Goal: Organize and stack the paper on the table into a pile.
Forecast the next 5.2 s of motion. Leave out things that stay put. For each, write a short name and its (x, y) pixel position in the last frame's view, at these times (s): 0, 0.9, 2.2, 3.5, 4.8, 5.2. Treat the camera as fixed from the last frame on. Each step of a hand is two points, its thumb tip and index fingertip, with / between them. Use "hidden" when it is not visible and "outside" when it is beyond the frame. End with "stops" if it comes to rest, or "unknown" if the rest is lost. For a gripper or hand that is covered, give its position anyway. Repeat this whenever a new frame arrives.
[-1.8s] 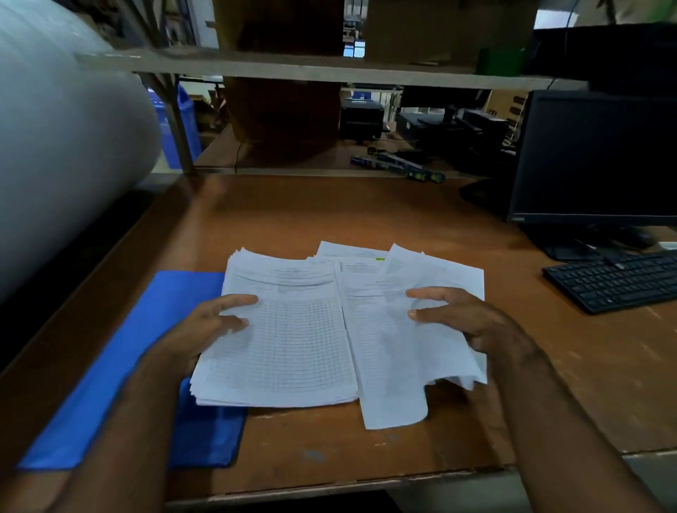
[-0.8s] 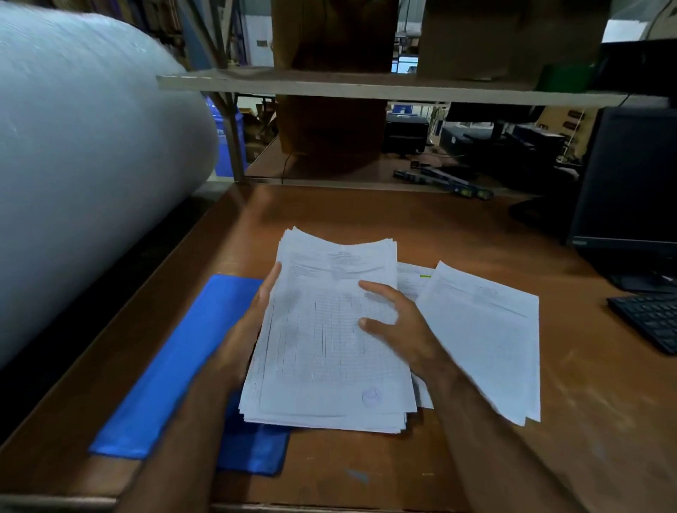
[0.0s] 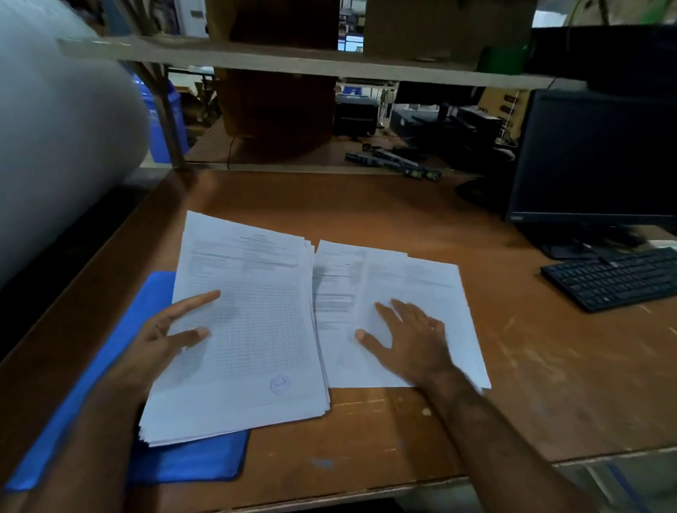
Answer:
stack of printed papers: (241, 330) (238, 329) (251, 332) (245, 332) (253, 329) (251, 292)
printed table sheets: (413, 317) (404, 325) (213, 339) (247, 335) hidden hidden
invoice sheet with long table: (338, 312) (338, 312) (338, 312) (404, 234) (252, 324) (258, 284)
left hand: (210, 331)/(220, 294) (205, 332)/(213, 298) (187, 275)/(199, 255) (207, 319)/(205, 280) (223, 324)/(231, 288) (215, 297)/(216, 258)
right hand: (359, 331)/(377, 304) (426, 301)/(425, 264) (285, 325)/(285, 272) (401, 259)/(410, 222) (280, 297)/(313, 233) (293, 283)/(304, 253)

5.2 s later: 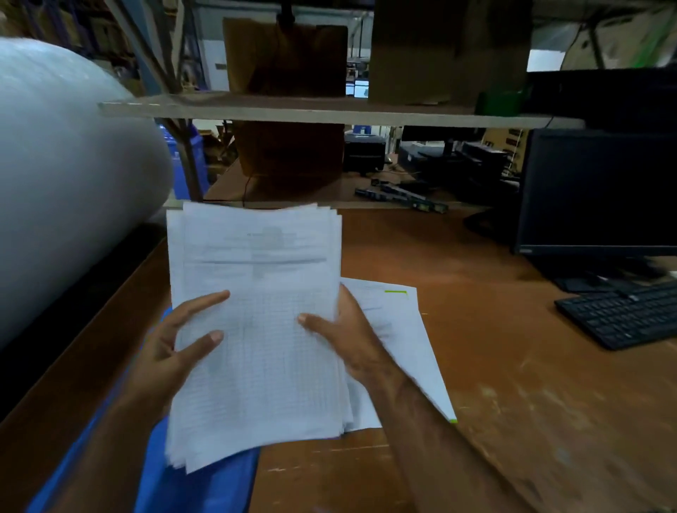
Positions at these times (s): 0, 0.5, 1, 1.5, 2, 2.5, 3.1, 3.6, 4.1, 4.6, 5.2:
stack of printed papers: (259, 330) (247, 272) (242, 354) (253, 357) (261, 360) (265, 357) (261, 369) (256, 364) (252, 369) (253, 364) (264, 360)
invoice sheet with long table: (261, 328) (246, 278) (242, 355) (253, 357) (261, 360) (203, 350) hidden hidden hidden hidden hidden
invoice sheet with QR code: (394, 349) (394, 349) (369, 363) (378, 336) (399, 239) (285, 343) (263, 357) (258, 365) (262, 367) (264, 357) (213, 348)
sheet with sideways print: hidden hidden hidden (404, 415) (404, 415) (404, 415) (404, 415) (372, 361) (387, 363) (397, 312) (287, 327)
left hand: (225, 335)/(226, 298) (219, 325)/(231, 300) (204, 373)/(214, 325) (214, 377)/(210, 312) (227, 374)/(226, 314) (227, 373)/(222, 304) (239, 351)/(234, 314) (226, 372)/(217, 321) (224, 373)/(216, 322) (228, 366)/(220, 318) (234, 354)/(225, 304)
right hand: (300, 320)/(311, 290) (293, 302)/(308, 274) (352, 349)/(393, 318) (383, 322)/(393, 278) (414, 253)/(433, 213) (308, 359)/(314, 304) (287, 363)/(294, 300) (351, 366)/(379, 314) (403, 349)/(416, 312) (421, 287)/(402, 274) (325, 328)/(333, 293)

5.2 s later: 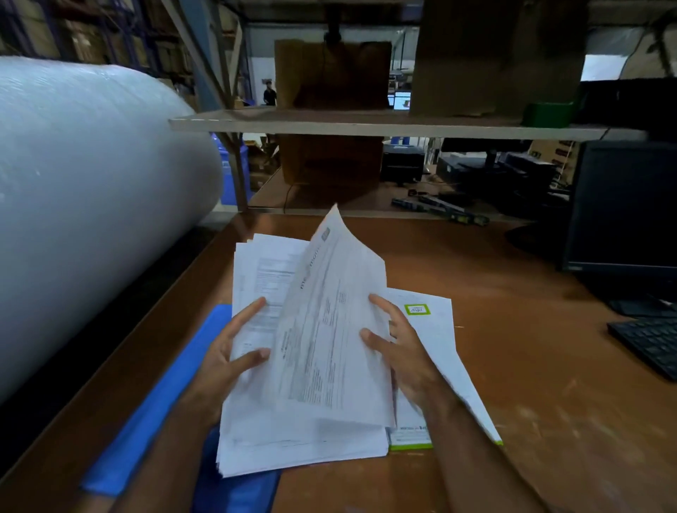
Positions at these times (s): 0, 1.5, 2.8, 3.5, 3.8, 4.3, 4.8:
stack of printed papers: (301, 358) (294, 363) (296, 363) (293, 366) stops
sheet with sideways print: (333, 323) (302, 355) hidden hidden hidden hidden hidden
green-trimmed letterhead sheet: (434, 365) (413, 347) (296, 360) stops
stamped table sheet: hidden hidden (404, 342) (412, 351) (425, 349) (415, 359) (382, 281)
left hand: (274, 349)/(268, 303) (265, 363)/(266, 324) (266, 360)/(263, 315) (265, 362)/(262, 318) (264, 363)/(264, 320) (267, 360)/(265, 317) (271, 360)/(266, 315)
right hand: (359, 332)/(368, 299) (455, 320)/(427, 302) (356, 342)/(379, 313) (416, 368)/(443, 330) (440, 367)/(463, 329) (448, 348)/(440, 333) (419, 315)/(426, 275)

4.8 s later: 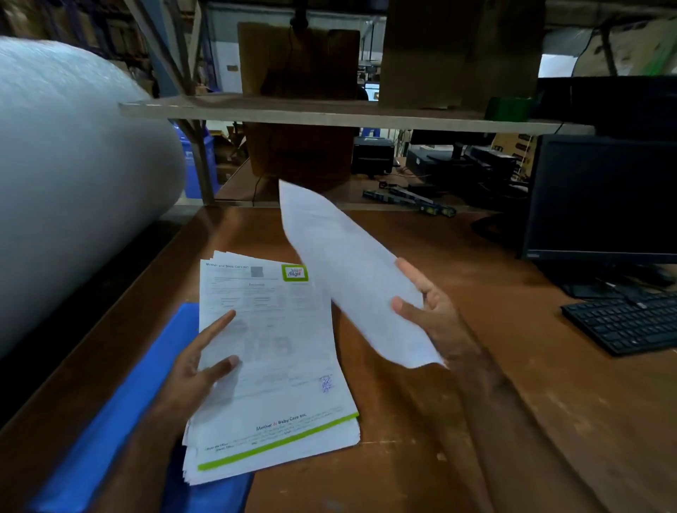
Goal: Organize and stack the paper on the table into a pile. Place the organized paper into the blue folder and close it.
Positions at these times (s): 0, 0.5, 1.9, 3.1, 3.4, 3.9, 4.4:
stack of printed papers: (270, 365) (278, 364) (365, 247) (385, 264) (385, 258) (382, 267) (387, 263)
green-trimmed letterhead sheet: (270, 360) (283, 447) hidden hidden hidden hidden hidden
stamped table sheet: (354, 273) (277, 358) (365, 251) (384, 270) (385, 263) (382, 271) (386, 268)
left hand: (242, 357)/(235, 312) (254, 346)/(231, 302) (314, 279)/(326, 229) (323, 347)/(349, 307) (324, 343)/(347, 303) (337, 354)/(349, 316) (342, 264)/(340, 251)
right hand: (391, 305)/(397, 266) (309, 365)/(321, 318) (414, 270)/(411, 221) (406, 326)/(400, 316) (408, 326)/(398, 313) (410, 328)/(405, 318) (420, 304)/(428, 285)

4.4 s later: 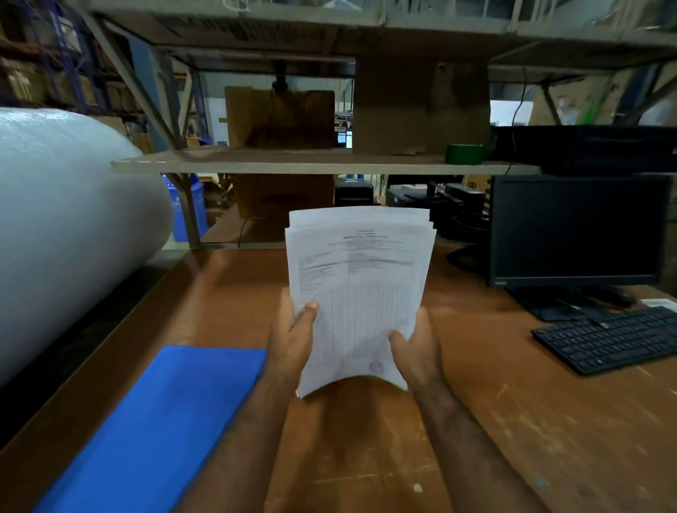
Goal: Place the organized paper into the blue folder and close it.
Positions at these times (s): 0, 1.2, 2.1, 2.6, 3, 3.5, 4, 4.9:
stack of printed papers: (358, 296) (351, 309) (353, 311) (355, 314) (357, 299) (359, 293) (364, 296) (347, 359)
stamped table sheet: (358, 300) (351, 309) (353, 311) (355, 314) (357, 299) (359, 293) (364, 296) (347, 359)
left hand: (314, 299)/(311, 287) (323, 316)/(316, 298) (320, 319)/(314, 298) (318, 319)/(313, 299) (317, 309)/(310, 289) (318, 326)/(311, 316) (320, 330)/(312, 319) (302, 368)/(319, 338)
right hand: (393, 334)/(399, 315) (331, 246)/(329, 203) (379, 251)/(371, 207) (369, 252)/(393, 188) (390, 314)/(393, 299) (391, 331)/(403, 321) (393, 335)/(405, 336) (382, 361)/(372, 343)

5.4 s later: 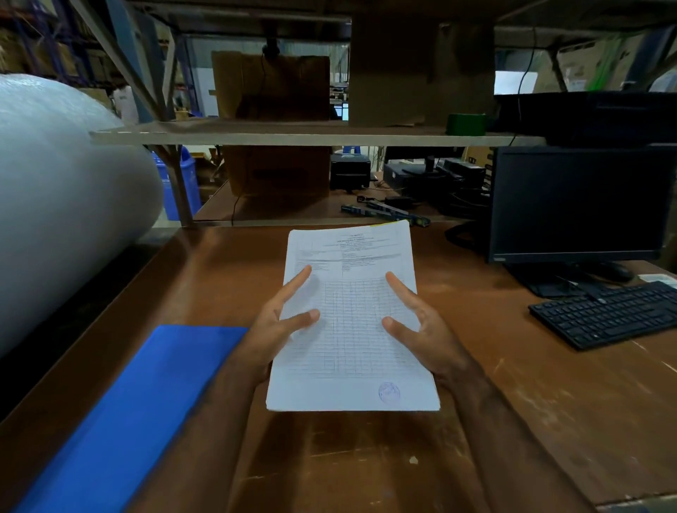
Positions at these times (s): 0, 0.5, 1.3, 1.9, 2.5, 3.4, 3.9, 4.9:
stack of printed papers: (351, 317) (353, 312) (367, 307) (388, 304) (383, 301) (371, 349) (374, 352) (373, 346)
blue zip folder: (153, 418) (153, 418) (222, 361) (219, 368) (241, 361) (266, 353) (271, 342) (275, 335)
stamped table sheet: (351, 317) (353, 312) (367, 307) (388, 304) (383, 301) (371, 349) (374, 352) (373, 346)
left hand: (323, 311)/(313, 269) (305, 307)/(284, 262) (293, 351)/(276, 350) (284, 353)/(268, 358) (281, 335)/(285, 340) (308, 341)/(309, 336) (323, 326)/(328, 311) (327, 319)/(321, 278)
right hand: (381, 323)/(388, 278) (382, 322)/(393, 277) (389, 316)/(405, 284) (406, 315)/(423, 282) (403, 314)/(422, 292) (380, 355)/(395, 320) (395, 354)/(393, 329) (395, 344)/(386, 324)

